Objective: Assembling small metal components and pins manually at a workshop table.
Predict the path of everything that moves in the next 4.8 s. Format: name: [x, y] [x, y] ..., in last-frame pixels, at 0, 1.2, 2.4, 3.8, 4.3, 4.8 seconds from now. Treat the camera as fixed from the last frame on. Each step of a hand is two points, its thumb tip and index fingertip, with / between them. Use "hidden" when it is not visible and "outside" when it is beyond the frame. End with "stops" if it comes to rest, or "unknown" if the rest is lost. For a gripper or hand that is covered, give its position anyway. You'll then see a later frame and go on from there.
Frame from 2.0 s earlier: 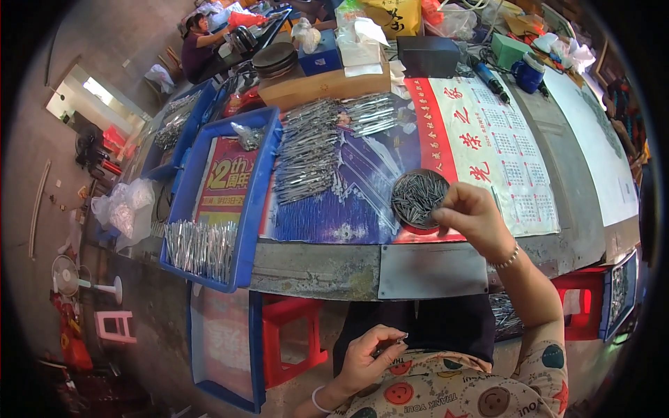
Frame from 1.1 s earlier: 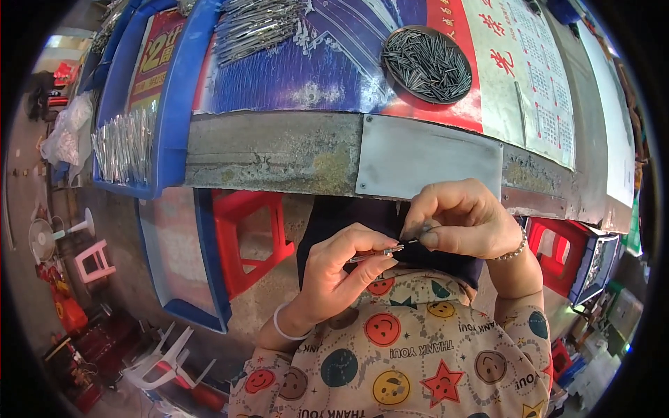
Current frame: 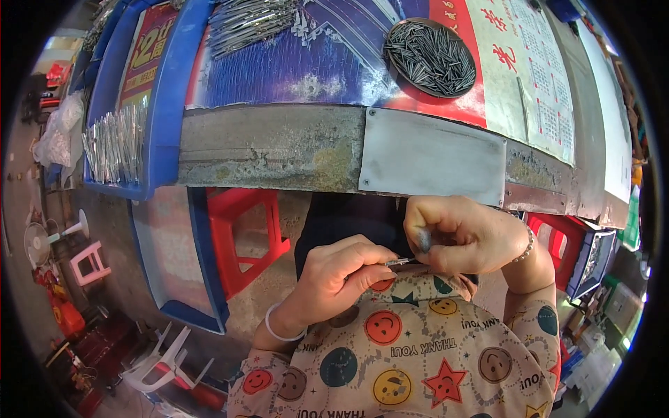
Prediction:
slim silver metal component: [394, 262] [354, 256] [361, 247] [356, 256] [352, 244] [354, 246]
small dark pin: [412, 259] [378, 254] hidden hidden hidden hidden
left hand: [391, 272]/[393, 258] [373, 269]/[367, 255] [354, 253]/[357, 245] [357, 262]/[353, 253] [347, 253]/[339, 241] [350, 253]/[341, 240]
right hand: [426, 256]/[427, 247] [391, 256]/[393, 239] [381, 232]/[387, 232] [360, 245]/[375, 243] [369, 230]/[373, 232] [362, 236]/[371, 241]

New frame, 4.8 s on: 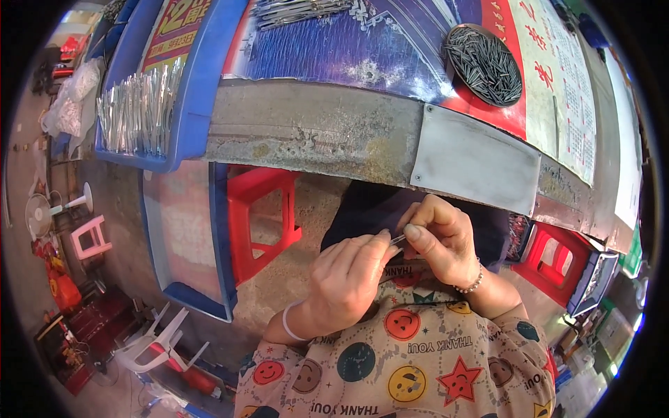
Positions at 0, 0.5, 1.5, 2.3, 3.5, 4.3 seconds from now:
slim silver metal component: [396, 240] [398, 227] hidden hidden hidden hidden
left hand: [389, 247]/[385, 233] [386, 238]/[385, 223] outside [226, 66]/[225, 43] [145, 112]/[133, 115] [101, 146]/[94, 137]
right hand: [407, 231]/[414, 237] [411, 219]/[410, 221] [515, 197]/[530, 189] [526, 179]/[531, 179] [532, 168]/[533, 171] [516, 170]/[523, 172]

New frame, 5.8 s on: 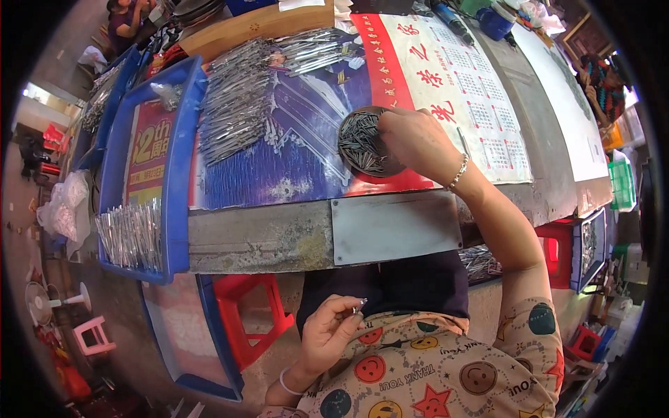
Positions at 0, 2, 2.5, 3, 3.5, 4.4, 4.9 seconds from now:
slim silver metal component: [359, 305] [348, 306] [343, 303] [347, 301] [351, 299] [359, 300] [353, 303]
left hand: [357, 319]/[358, 303] [345, 315]/[345, 304] [339, 312]/[335, 303] [345, 311]/[345, 302] [347, 311]/[347, 304] [347, 307]/[371, 304] [342, 306]/[368, 305]
right hand: [390, 132]/[389, 132] [354, 282]/[357, 284] [351, 289]/[358, 286] [357, 291]/[360, 289] [359, 291]/[362, 288] [364, 277]/[367, 282] [356, 281]/[360, 285]

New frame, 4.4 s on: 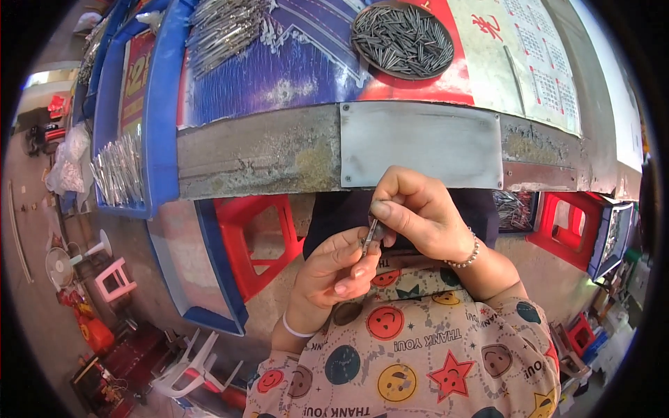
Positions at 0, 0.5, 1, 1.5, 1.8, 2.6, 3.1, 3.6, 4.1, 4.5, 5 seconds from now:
slim silver metal component: [369, 236] [362, 239] [360, 240] [357, 240] [348, 230] [131, 179] hidden hidden hidden hidden hidden
slim silver metal component: hidden hidden hidden hidden hidden hidden hidden [313, 231] [350, 232] [355, 234] [364, 226]
slim silver metal component: hidden hidden hidden hidden hidden hidden hidden [284, 259] [325, 241] [329, 242] [336, 239]
left hand: [353, 243]/[384, 242] [347, 242]/[380, 242] [346, 243]/[376, 244] [345, 246]/[376, 243] [334, 242]/[354, 240] [140, 174]/[132, 171] [128, 177]/[124, 182] [310, 250]/[297, 241] [352, 247]/[344, 240] [359, 248]/[349, 242] [362, 245]/[359, 232]

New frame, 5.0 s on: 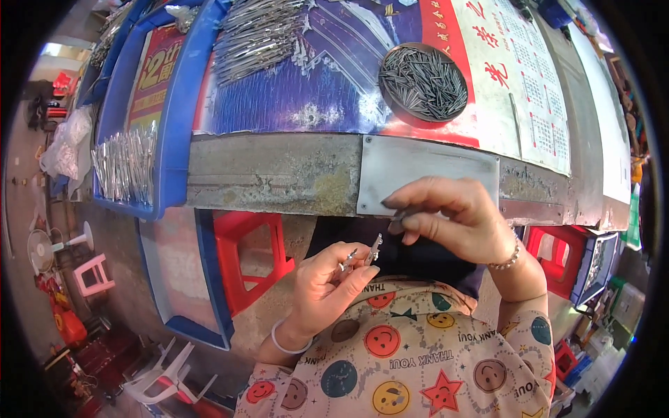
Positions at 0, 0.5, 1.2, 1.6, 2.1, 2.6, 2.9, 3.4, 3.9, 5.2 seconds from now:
slim silver metal component: [373, 251] [362, 254] [365, 260] [366, 263] [367, 267] [370, 258] [370, 259] [365, 251] [129, 227] hidden
slim silver metal component: [346, 261] [336, 267] [345, 272] [345, 277] [348, 282] [364, 286] [368, 288] [358, 274] hidden hidden
left hand: [370, 268]/[368, 256] [361, 269]/[356, 260] [362, 273]/[359, 263] [363, 274]/[360, 265] [366, 282]/[363, 270] [358, 274]/[356, 258] [356, 273]/[356, 257] [350, 269]/[348, 258] [146, 221]/[149, 227] [133, 167]/[134, 177]
right hand: [410, 222]/[394, 204] [386, 257]/[366, 237] [393, 226]/[397, 222] [384, 234]/[389, 231] [381, 239]/[388, 236] [387, 242]/[388, 244] [388, 243]/[389, 245] [382, 234]/[380, 234] [366, 250]/[367, 248] [380, 285]/[385, 267]

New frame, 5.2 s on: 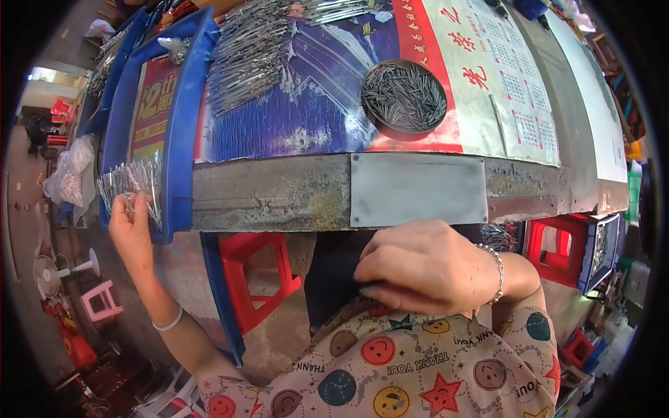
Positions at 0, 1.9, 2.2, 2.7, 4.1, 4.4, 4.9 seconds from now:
small bunch of silver components: hidden [358, 285] [358, 287] [359, 288] [378, 300] [384, 300] [385, 298]
small dark pin: hidden hidden [401, 227] [392, 246] [396, 248] stops
left hand: [141, 195]/[143, 204] [380, 272]/[383, 254] [382, 274]/[384, 254] [383, 276]/[382, 262] [377, 278]/[374, 260] stops
right hand: [374, 290]/[376, 273] [411, 208]/[396, 177] [406, 215]/[403, 207] [392, 230]/[402, 232] [399, 238]/[406, 241] [397, 243]/[408, 246] [398, 236]/[408, 243]

